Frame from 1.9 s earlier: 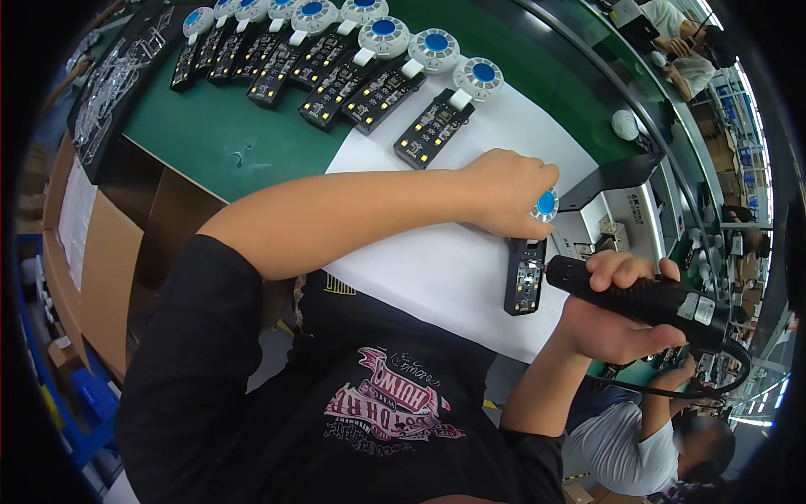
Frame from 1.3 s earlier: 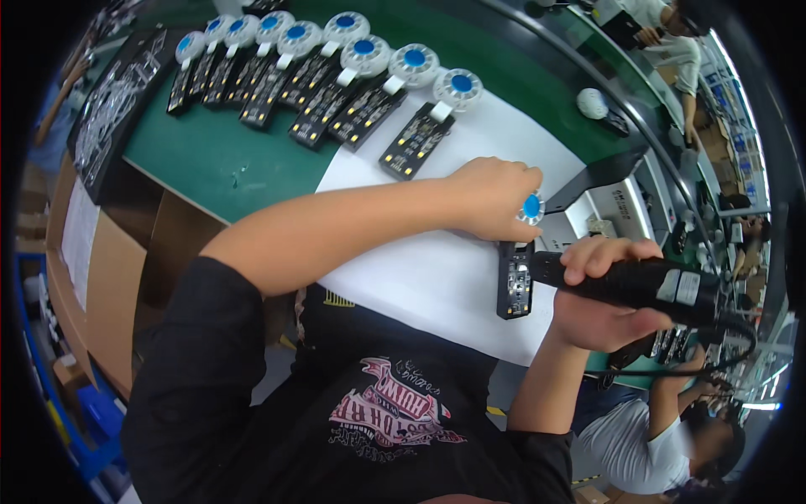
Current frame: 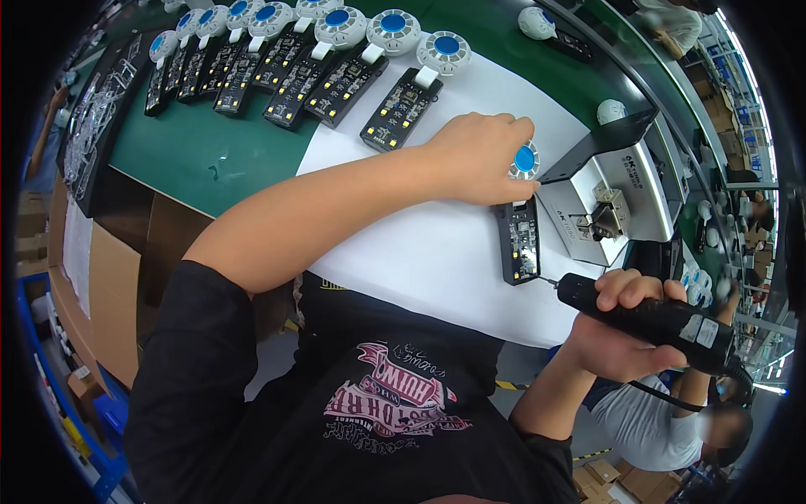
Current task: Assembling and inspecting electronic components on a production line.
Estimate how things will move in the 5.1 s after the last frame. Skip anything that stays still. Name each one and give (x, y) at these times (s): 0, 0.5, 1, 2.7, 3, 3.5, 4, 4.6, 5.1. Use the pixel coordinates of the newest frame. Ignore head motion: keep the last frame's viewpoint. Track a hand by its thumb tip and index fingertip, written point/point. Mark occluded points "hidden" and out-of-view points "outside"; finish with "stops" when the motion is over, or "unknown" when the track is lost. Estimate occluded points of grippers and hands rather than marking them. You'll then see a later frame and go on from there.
black electric screwdriver: (645, 320) (643, 320) (700, 301) (630, 331) (634, 337) (622, 352) (603, 340) (593, 347) (645, 308)
mini fan with white-blue head and black circuit body: (520, 217) (520, 217) (520, 217) (525, 214) (527, 207) (519, 110) outside stops
mini fan with white-blue head and black circuit body: hidden hidden hidden (621, 91) (621, 91) (621, 91) (621, 91) (599, 46) (511, 216)
left hand: (528, 186)/(517, 142) (528, 186)/(517, 143) (527, 186)/(517, 145) (533, 183)/(512, 142) (534, 176)/(513, 134) (529, 84)/(492, 39) outside (589, 50)/(612, 19) (530, 198)/(522, 138)
right hand: (680, 377)/(675, 274) (676, 383)/(671, 280) (719, 384)/(734, 257) (657, 410)/(667, 284) (653, 420)/(669, 304) (636, 386)/(651, 325) (623, 379)/(641, 340) (626, 386)/(656, 349) (678, 340)/(661, 270)

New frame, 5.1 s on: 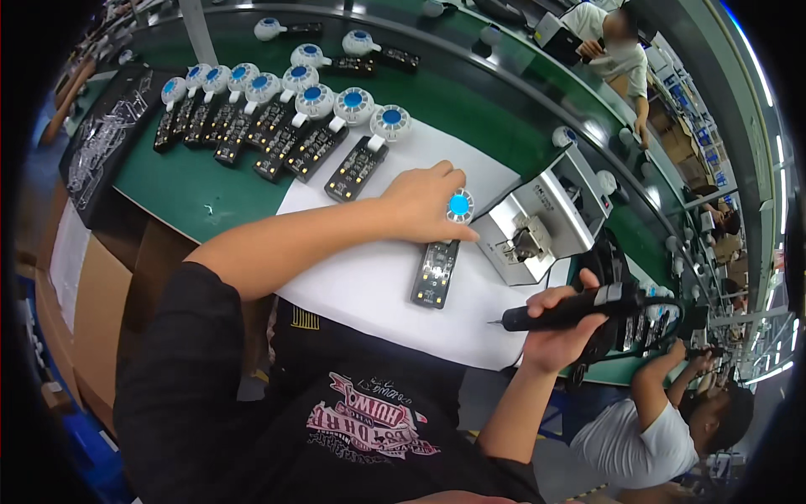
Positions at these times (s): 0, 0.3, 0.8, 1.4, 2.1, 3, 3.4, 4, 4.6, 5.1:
black electric screwdriver: (573, 309) (620, 293) (564, 277) (558, 278) (600, 280) (537, 271) (530, 261) (553, 274) (546, 271) (540, 259)
mini fan with white-blue head and black circuit body: (443, 249) (448, 264) (452, 268) (451, 271) (448, 271) stops
left hand: (463, 236)/(456, 188) (461, 250)/(460, 206) (465, 252)/(463, 211) (465, 254)/(459, 218) (461, 254)/(460, 218) (462, 248)/(460, 213) stops
right hand: (611, 329)/(585, 275) (652, 338)/(638, 249) (616, 316)/(587, 229) (610, 323)/(578, 227) (638, 329)/(615, 233) (598, 313)/(557, 220) (593, 309)/(550, 212) (604, 316)/(573, 226) (600, 311)/(562, 220) (589, 299)/(550, 209)

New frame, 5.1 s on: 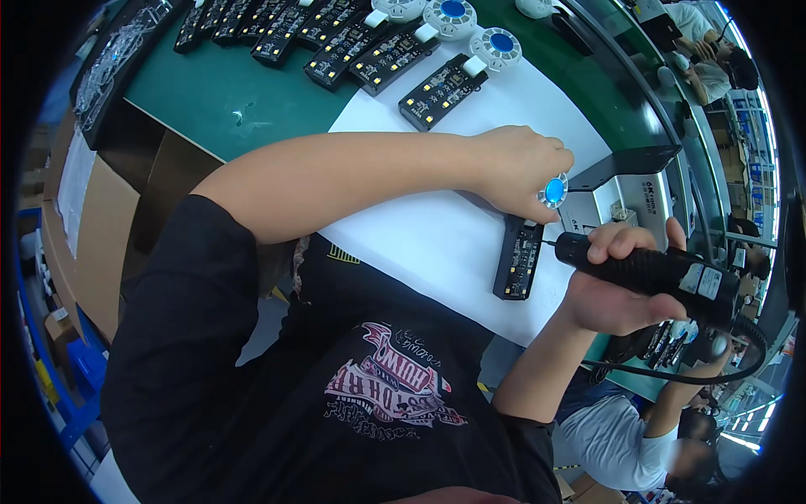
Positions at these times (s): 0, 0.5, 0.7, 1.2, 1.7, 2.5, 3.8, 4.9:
black electric screwdriver: (646, 271) (637, 309) (628, 334) (617, 345) (595, 315) (624, 342) (638, 346) (680, 300)
mini fan with white-blue head and black circuit body: (537, 12) (537, 12) (537, 12) outside outside (507, 102) stops
left hand: (547, 213)/(550, 174) (543, 212)/(552, 168) (544, 215)/(556, 169) outside outside (547, 223)/(554, 183) (547, 213)/(548, 168) (548, 204)/(542, 157)
right hand: (679, 334)/(669, 220) (665, 372)/(676, 276) (640, 375)/(653, 308) (620, 370)/(642, 331) (622, 338)/(643, 322) (638, 380)/(654, 316) (663, 411)/(674, 308) (711, 355)/(709, 265)

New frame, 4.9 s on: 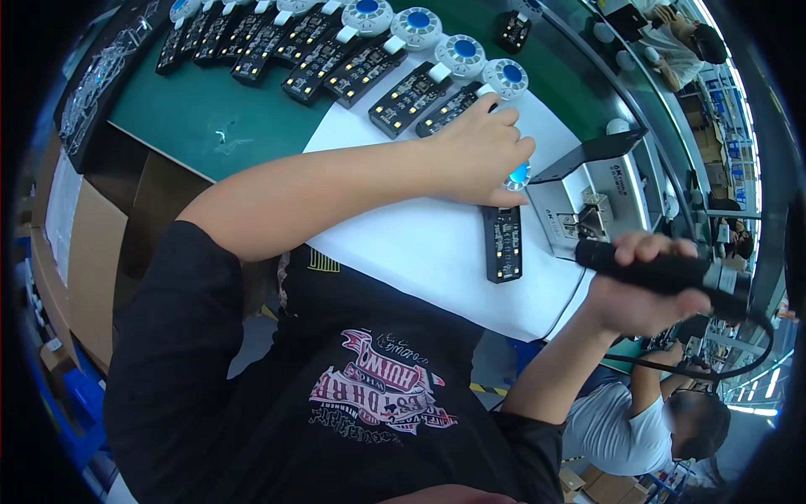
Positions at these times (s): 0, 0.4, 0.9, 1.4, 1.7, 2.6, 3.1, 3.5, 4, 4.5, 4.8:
black electric screwdriver: (661, 273) (616, 313) (627, 317) (616, 339) (603, 358) (627, 339) (675, 250) (632, 287) (620, 284) (671, 267) (623, 299)
mini fan with white-blue head and black circuit body: (506, 222) (509, 224) (509, 217) (508, 15) (467, 6) (467, 6) hidden hidden hidden hidden hidden
mini fan with white-blue head and black circuit body: (518, 25) hidden hidden hidden outside (510, 218) (503, 243) stops
left hand: (520, 197)/(511, 153) (521, 197)/(510, 152) (519, 195)/(513, 151) (517, 4)/outside outside (532, 200)/(509, 150) (528, 222)/(523, 175) (528, 221)/(522, 181) stops
right hand: (701, 322)/(686, 235) (655, 374)/(644, 265) (672, 377)/(662, 295) (631, 367)/(629, 316) (595, 387)/(622, 341) (651, 366)/(648, 302) (709, 299)/(700, 222) (674, 346)/(670, 238) (658, 349)/(654, 243) (698, 312)/(691, 230) (660, 368)/(662, 249)

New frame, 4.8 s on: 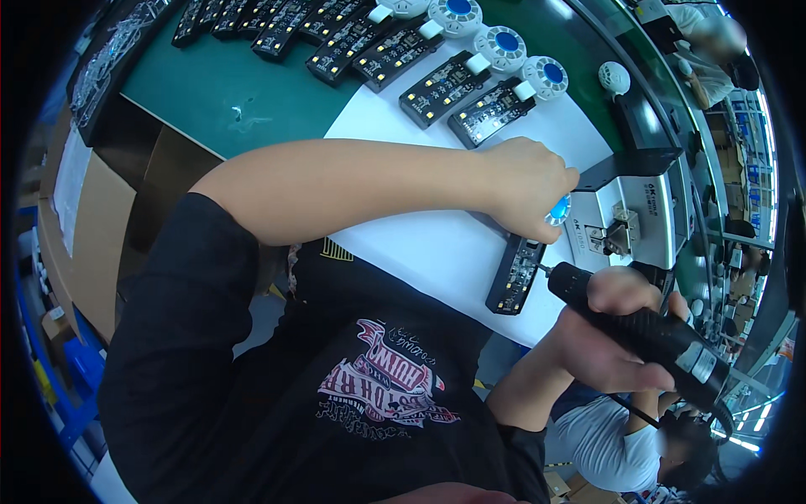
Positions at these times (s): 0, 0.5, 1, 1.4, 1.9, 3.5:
black electric screwdriver: (639, 328) (629, 318) (693, 320) (647, 342) (616, 361) (612, 363)
right hand: (663, 401)/(684, 283) (657, 391)/(670, 273) (706, 375)/(720, 287) (676, 408)/(688, 309) (640, 428)/(657, 326) (636, 433)/(655, 323)

